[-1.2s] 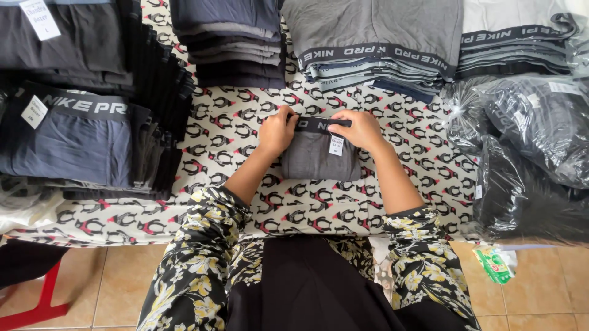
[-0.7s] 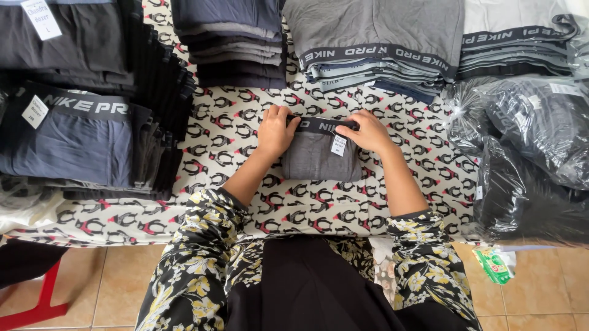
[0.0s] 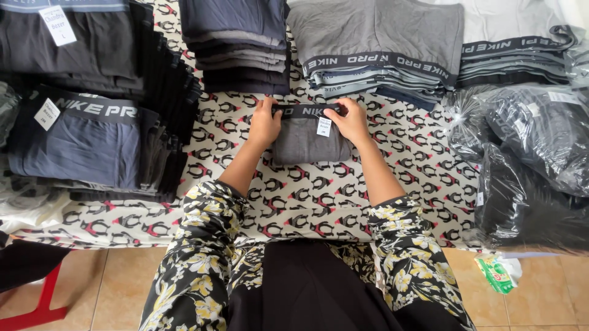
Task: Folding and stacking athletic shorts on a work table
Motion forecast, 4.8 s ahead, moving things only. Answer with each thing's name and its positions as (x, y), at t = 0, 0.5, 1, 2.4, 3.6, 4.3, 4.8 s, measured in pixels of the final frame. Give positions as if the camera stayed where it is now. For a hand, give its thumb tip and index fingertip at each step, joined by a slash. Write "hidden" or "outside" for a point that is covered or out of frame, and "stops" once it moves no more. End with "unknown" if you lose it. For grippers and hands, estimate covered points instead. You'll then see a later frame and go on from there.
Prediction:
left hand: (280, 113)/(275, 105) (282, 117)/(275, 117) (283, 114)/(266, 110) (309, 144)/(305, 115) (310, 142)/(303, 115) (308, 140)/(302, 114) (295, 135)/(286, 115)
right hand: (323, 110)/(334, 102) (330, 119)/(341, 113) (337, 113)/(348, 106) (320, 137)/(322, 127) (332, 104)/(337, 102) (332, 107)/(341, 111) (335, 115)/(339, 103)

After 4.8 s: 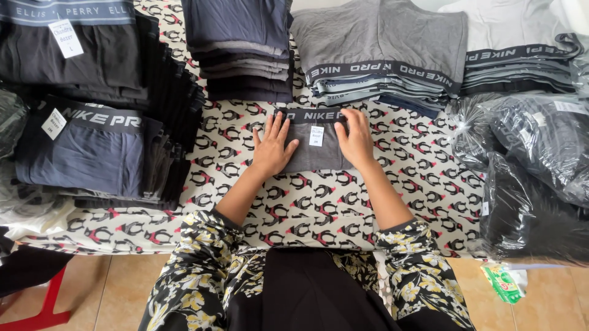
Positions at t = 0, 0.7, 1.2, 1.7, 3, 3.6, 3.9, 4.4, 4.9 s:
folded gray Nike Pro shorts with white tag: (313, 140) (313, 140) (313, 140) (313, 140) (306, 156) stops
left hand: (297, 142)/(289, 121) (296, 145)/(282, 123) (284, 142)/(279, 129) (302, 176)/(302, 148) (279, 132)/(271, 124) (277, 124)/(274, 122) (276, 129)/(272, 127) (279, 130)/(267, 120) (275, 146)/(266, 146)
right hand: (338, 122)/(342, 110) (325, 135)/(333, 114) (326, 135)/(334, 114) (324, 149)/(332, 124) (333, 133)/(336, 125) (334, 126)/(343, 135) (326, 126)/(343, 136) (332, 133)/(341, 121) (335, 147)/(342, 149)

